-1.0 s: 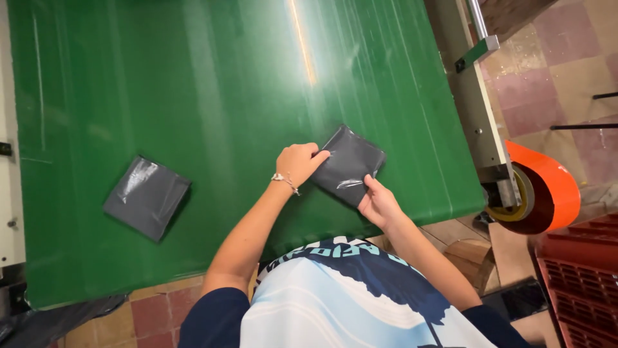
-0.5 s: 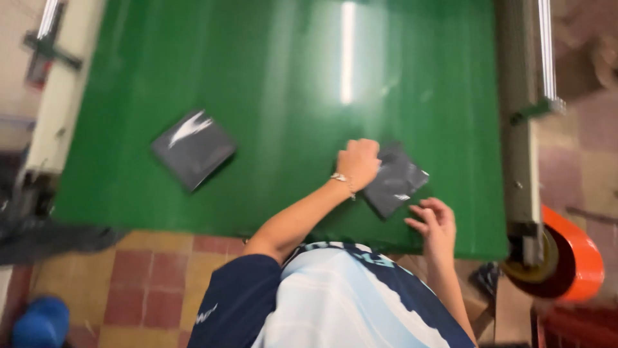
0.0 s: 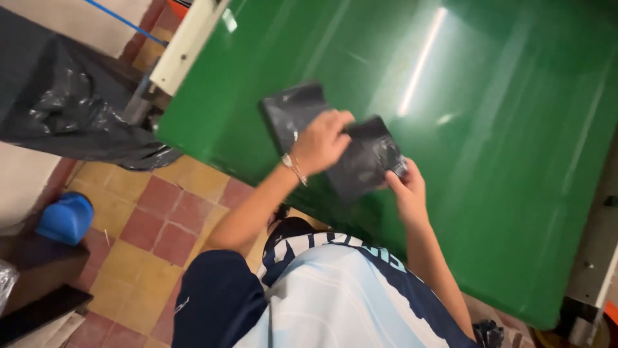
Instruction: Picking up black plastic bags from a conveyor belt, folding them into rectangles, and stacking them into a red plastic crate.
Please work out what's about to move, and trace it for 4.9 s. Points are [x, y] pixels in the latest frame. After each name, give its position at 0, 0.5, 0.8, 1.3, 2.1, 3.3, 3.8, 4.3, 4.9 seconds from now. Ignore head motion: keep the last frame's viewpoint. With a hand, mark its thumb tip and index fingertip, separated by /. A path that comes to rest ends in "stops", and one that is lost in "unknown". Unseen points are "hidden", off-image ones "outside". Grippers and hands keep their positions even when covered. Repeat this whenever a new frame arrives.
folded black plastic bag: [363, 159] [312, 119] [310, 130] [376, 199] outside stops
left hand: [348, 138]/[353, 120] [300, 94]/[301, 82] [311, 106]/[306, 93] [382, 192]/[399, 180] outside outside outside outside [368, 305]/[366, 300]
right hand: [389, 174]/[394, 160] [331, 126]/[337, 122] [328, 139]/[339, 130] [386, 211]/[391, 193] outside outside outside outside [423, 312]/[420, 309]

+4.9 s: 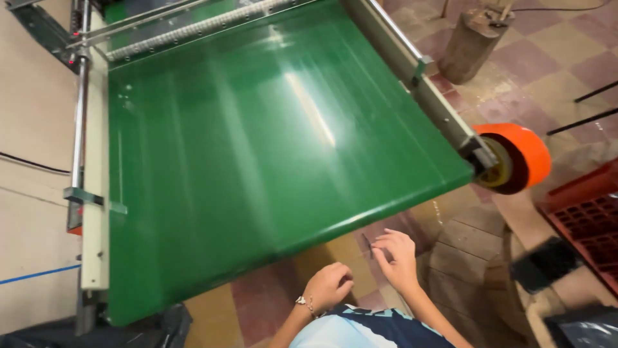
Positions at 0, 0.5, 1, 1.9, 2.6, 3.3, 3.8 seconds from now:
glossy black plastic bag: hidden hidden [283, 36] [345, 135] [343, 139] [328, 123] [330, 135]
left hand: [350, 283]/[349, 283] [277, 267]/[279, 267] [289, 232]/[291, 233] [332, 232]/[338, 204] [338, 221]/[345, 211] [283, 97]/[275, 98] [307, 93]/[300, 92]
right hand: [377, 248]/[376, 249] [327, 220]/[326, 219] [353, 203]/[353, 200] [415, 184]/[432, 169] [424, 194]/[437, 192] [347, 59]/[348, 68] [341, 91]/[344, 83]

